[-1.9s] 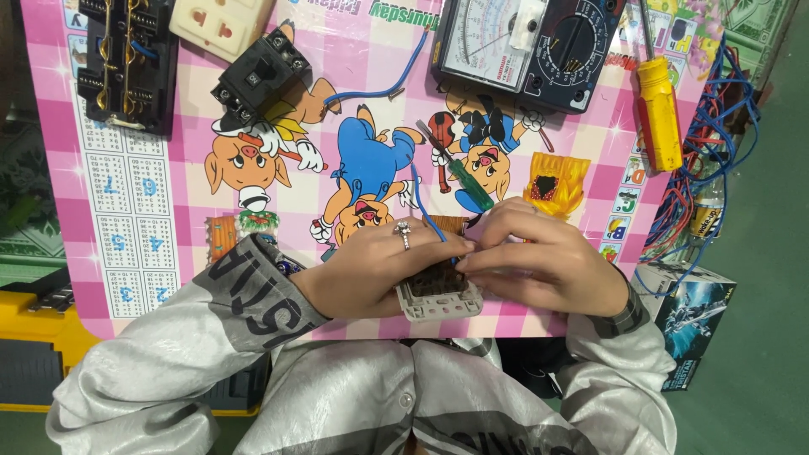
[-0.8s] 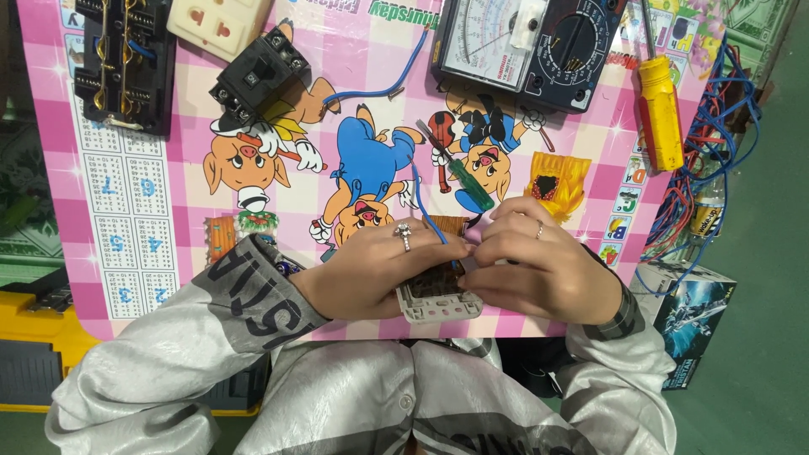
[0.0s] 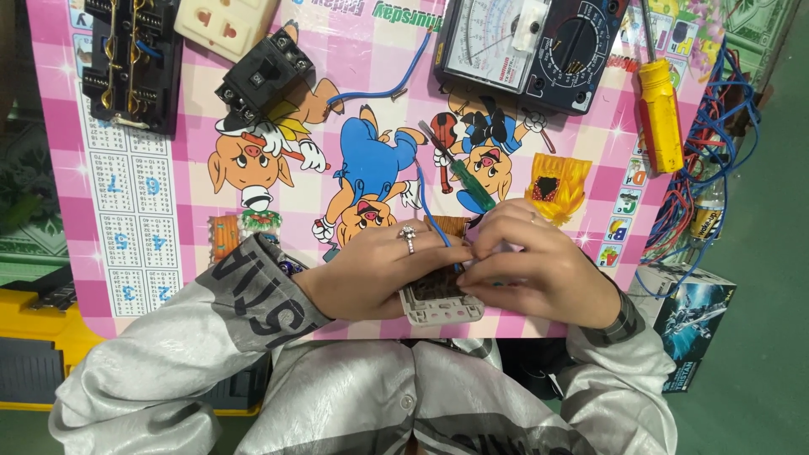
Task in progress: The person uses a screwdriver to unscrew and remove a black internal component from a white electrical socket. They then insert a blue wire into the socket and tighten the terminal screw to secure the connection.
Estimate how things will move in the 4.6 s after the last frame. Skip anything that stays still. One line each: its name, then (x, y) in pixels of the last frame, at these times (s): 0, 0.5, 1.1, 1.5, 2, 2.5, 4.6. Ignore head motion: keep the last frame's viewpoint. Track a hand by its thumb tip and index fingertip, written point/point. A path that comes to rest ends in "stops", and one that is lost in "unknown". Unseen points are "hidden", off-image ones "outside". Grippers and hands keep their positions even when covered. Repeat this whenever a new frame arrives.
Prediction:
white electrical socket: (440, 291) (440, 290) (439, 290) (438, 290) (439, 289) (439, 288) (454, 252)
left hand: (450, 301)/(468, 256) (449, 299)/(470, 254) (449, 300)/(468, 253) (448, 300)/(469, 254) (447, 302)/(466, 256) (451, 300)/(471, 252) (443, 265)/(463, 222)
right hand: (459, 286)/(464, 280) (464, 282)/(460, 279) (464, 280)/(461, 278) (469, 282)/(465, 276) (469, 280)/(460, 279) (503, 274)/(496, 270) outside

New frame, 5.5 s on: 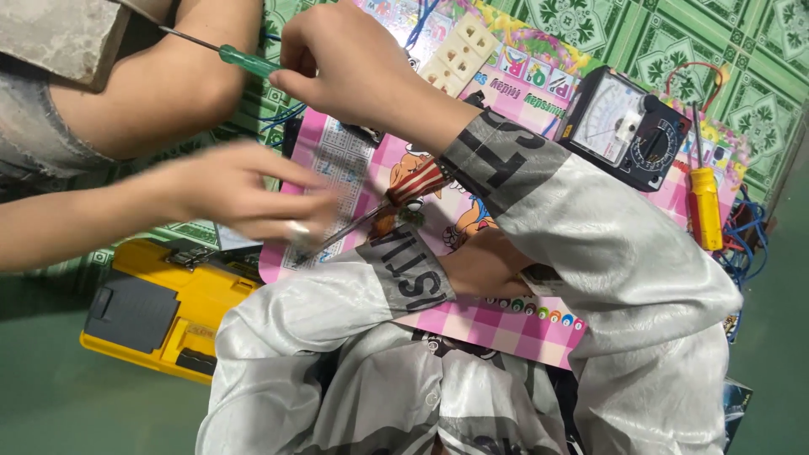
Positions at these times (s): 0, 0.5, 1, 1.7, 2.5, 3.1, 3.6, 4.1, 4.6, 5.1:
white electrical socket: (541, 276) (547, 273) (543, 289) (539, 261) (547, 253) (547, 257) (542, 249) (532, 268) stops
short blue wire: hidden hidden (532, 217) (534, 210) (539, 194) (537, 200) (535, 200) (527, 214) stops
left hand: (538, 287)/(547, 263) outside (540, 293)/(569, 259) (551, 254)/(569, 233) (561, 260)/(577, 227) (556, 267)/(574, 235) (552, 277)/(545, 234) (536, 280)/(533, 254) (537, 281)/(538, 256) (533, 278)/(550, 237)
right hand: (276, 77)/(299, 80) (303, 114)/(324, 90) (595, 225)/(601, 200) (556, 258)/(557, 232) (568, 230)/(564, 221) (562, 227)/(560, 222) (570, 226)/(567, 222) (575, 249)/(574, 246) (583, 249)/(579, 245) (571, 257)/(564, 256)

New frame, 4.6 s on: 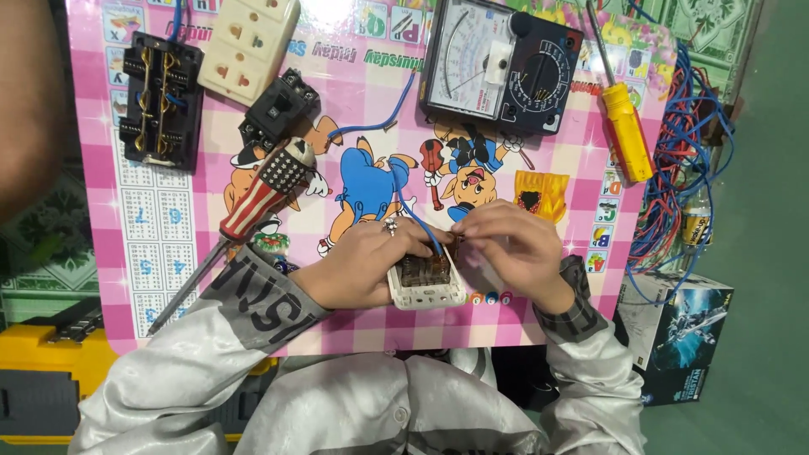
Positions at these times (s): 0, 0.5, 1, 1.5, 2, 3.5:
left hand: (431, 284)/(425, 255) (428, 279)/(433, 231) (431, 277)/(439, 234) (429, 282)/(439, 235) (434, 293)/(444, 250) (430, 256)/(442, 234)
right hand: (471, 237)/(464, 236) (459, 250)/(452, 250) (459, 267)/(452, 263) (453, 274)/(443, 274) (451, 286)/(448, 286) (447, 274)/(456, 259)

